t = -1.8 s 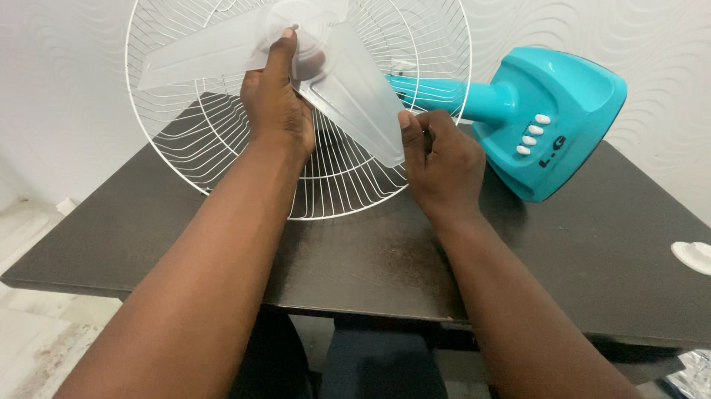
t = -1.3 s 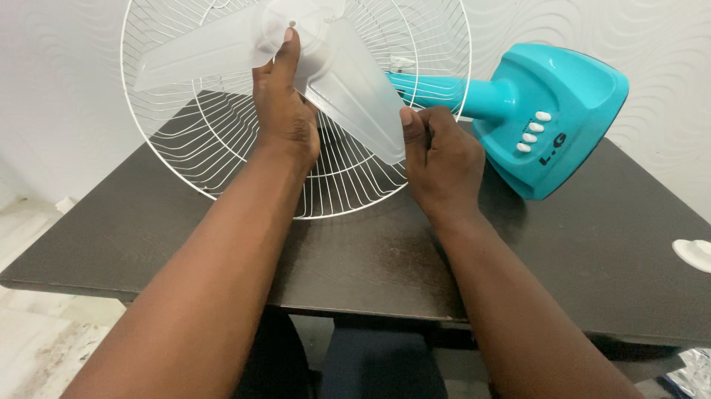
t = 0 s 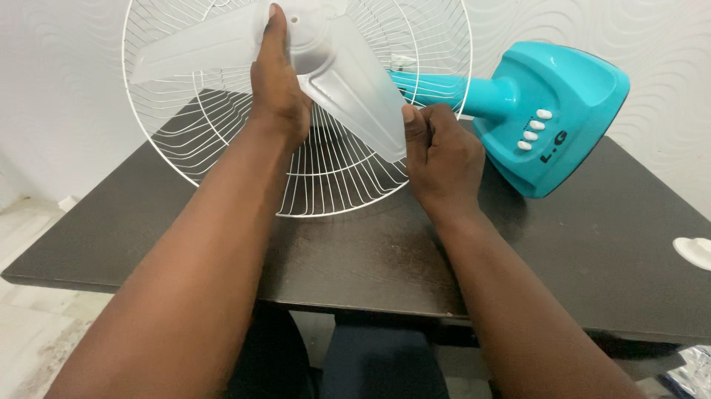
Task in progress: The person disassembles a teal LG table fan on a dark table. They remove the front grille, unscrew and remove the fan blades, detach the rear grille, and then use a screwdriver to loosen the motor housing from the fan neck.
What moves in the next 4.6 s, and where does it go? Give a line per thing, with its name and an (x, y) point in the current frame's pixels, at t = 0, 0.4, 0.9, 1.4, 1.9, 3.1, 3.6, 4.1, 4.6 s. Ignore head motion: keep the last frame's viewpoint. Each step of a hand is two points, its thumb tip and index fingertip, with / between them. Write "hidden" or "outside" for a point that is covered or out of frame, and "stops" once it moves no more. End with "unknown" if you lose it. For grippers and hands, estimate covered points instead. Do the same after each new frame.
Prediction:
translucent plastic fan blade: (298, 42) (298, 42) (298, 38) (299, 35) (292, 37) (532, 34) (654, 77) (664, 172) (670, 201)
yellow-handled screwdriver: hidden hidden hidden hidden hidden (558, 190) (621, 235) (626, 278) (626, 292)
left hand: (274, 13)/(306, 11) (272, 16)/(305, 7) (273, 12)/(303, 7) (290, 11)/(302, 19) (342, 64)/(316, 54) (412, 163)/(391, 163) (415, 172)/(389, 176) stops
right hand: (406, 110)/(419, 130) (406, 111)/(420, 134) (396, 120)/(412, 147) (409, 109)/(422, 135) (433, 96)/(433, 122) (621, 105)/(586, 128) outside/(696, 186) outside/(685, 236) (687, 246)/(695, 261)

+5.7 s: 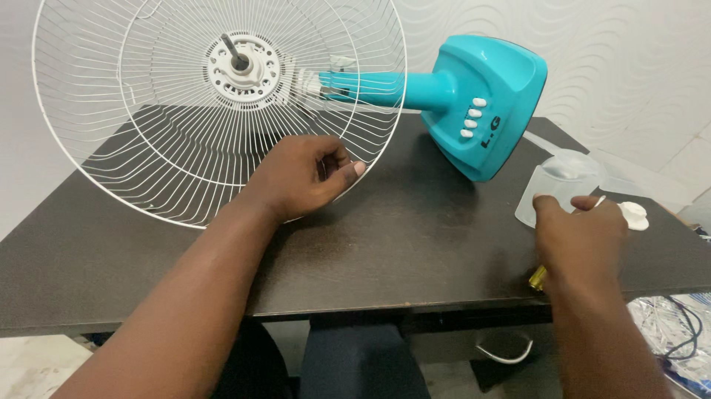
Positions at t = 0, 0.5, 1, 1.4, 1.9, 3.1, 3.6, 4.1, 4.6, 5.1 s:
translucent plastic fan blade: (571, 177) (544, 177) stops
yellow-handled screwdriver: (548, 269) (463, 230) (412, 143) (394, 145) (383, 143) (382, 152) (387, 149) (389, 151) (391, 149) (389, 160)
left hand: (362, 170)/(341, 177) (369, 172)/(349, 175) (371, 175)/(349, 180) (370, 173)/(352, 178) (370, 168)/(354, 173) (251, 101)/(206, 64) (259, 87)/(223, 54) (261, 89)/(224, 53) (259, 88)/(224, 55) (253, 86)/(220, 56)
right hand: (539, 203)/(577, 205) (466, 141)/(470, 142) (430, 70)/(411, 89) (412, 84)/(392, 113) (400, 80)/(349, 91) (406, 77)/(354, 106) (413, 77)/(360, 101) (419, 80)/(361, 104) (412, 78)/(367, 102) (397, 80)/(368, 104)

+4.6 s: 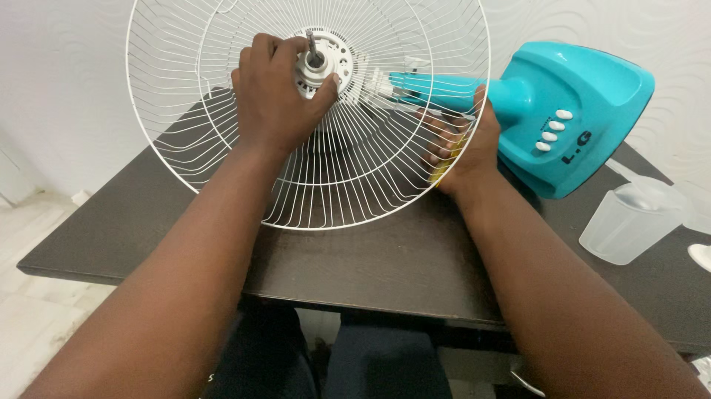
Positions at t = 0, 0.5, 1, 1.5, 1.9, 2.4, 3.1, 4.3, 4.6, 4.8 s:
yellow-handled screwdriver: (453, 156) (449, 168) (445, 161) (440, 163) (456, 169) hidden hidden hidden hidden hidden
left hand: (332, 82)/(304, 47) (326, 80)/(300, 48) (332, 81)/(301, 48) (335, 84)/(305, 47) (330, 84)/(304, 46) (330, 87)/(305, 46) (315, 84)/(302, 47) (323, 82)/(291, 68) (320, 83)/(293, 71) (311, 81)/(297, 80)
right hand: (489, 84)/(434, 105) (472, 85)/(434, 108) (476, 90)/(437, 115) (466, 75)/(426, 103) (506, 101)/(475, 113) (346, 87)/(344, 52) (322, 84)/(337, 47) (329, 87)/(331, 43) (330, 84)/(331, 41) (338, 78)/(328, 40)

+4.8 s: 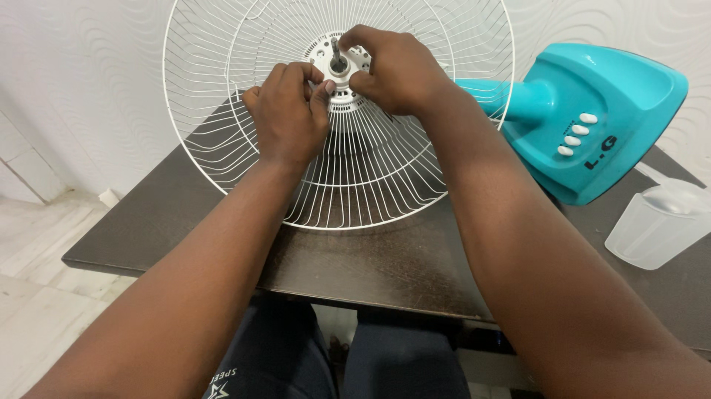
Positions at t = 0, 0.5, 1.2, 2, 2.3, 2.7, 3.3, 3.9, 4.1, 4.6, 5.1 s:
left hand: (331, 84)/(318, 83) (319, 91)/(319, 88) (313, 85)/(312, 74) (321, 91)/(313, 59) (323, 88)/(317, 75) (339, 109)/(333, 80) (328, 102)/(320, 57) (331, 100)/(310, 46) (331, 102)/(315, 48) (323, 95)/(317, 53) (325, 96)/(323, 80)
right hand: (358, 81)/(348, 43) (361, 78)/(364, 53) (327, 89)/(357, 49) (345, 92)/(361, 48) (353, 77)/(356, 50) (354, 82)/(367, 55) (352, 91)/(364, 56) (355, 83)/(370, 62) (354, 84)/(368, 66) (343, 94)/(367, 64) (363, 77)/(373, 58)

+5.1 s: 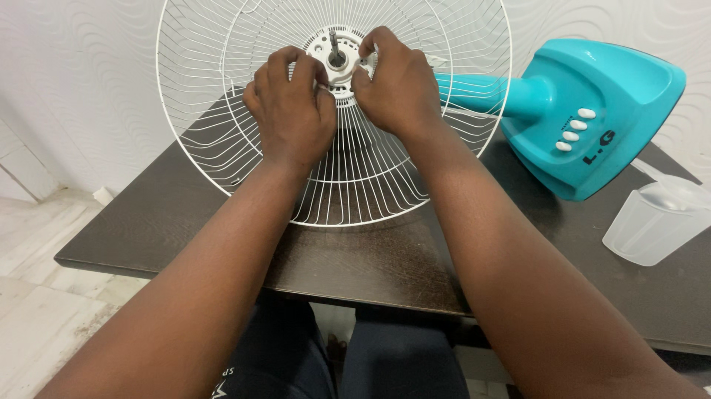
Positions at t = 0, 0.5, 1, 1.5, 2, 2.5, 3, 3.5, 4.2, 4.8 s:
left hand: (321, 92)/(319, 75) (323, 96)/(311, 43) (328, 94)/(308, 58) (327, 93)/(317, 72) (329, 89)/(310, 48) (325, 92)/(320, 78) (324, 92)/(314, 42) (324, 91)/(316, 75) (326, 91)/(311, 47) (325, 93)/(315, 46)
right hand: (359, 72)/(369, 53) (352, 79)/(367, 57) (345, 87)/(359, 51) (359, 76)/(370, 62) (341, 88)/(364, 57) (359, 68)/(372, 52) (352, 82)/(365, 63) (356, 74)/(365, 49) (353, 76)/(359, 46) (359, 77)/(367, 65)

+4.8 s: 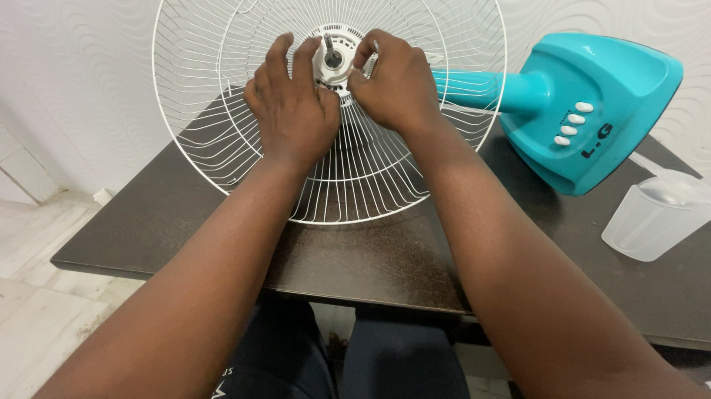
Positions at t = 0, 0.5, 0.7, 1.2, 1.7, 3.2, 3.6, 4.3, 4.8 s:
left hand: (321, 94)/(310, 47) (324, 90)/(307, 43) (324, 89)/(310, 42) (322, 92)/(312, 73) (322, 93)/(314, 39) (321, 93)/(312, 74) (323, 92)/(311, 42) (322, 92)/(309, 55) (323, 91)/(306, 47)
right hand: (355, 78)/(362, 66) (344, 83)/(359, 66) (340, 85)/(358, 66) (356, 69)/(362, 51) (352, 78)/(361, 65) (351, 79)/(357, 45) (353, 80)/(359, 64) (352, 78)/(364, 60) (353, 80)/(357, 52)

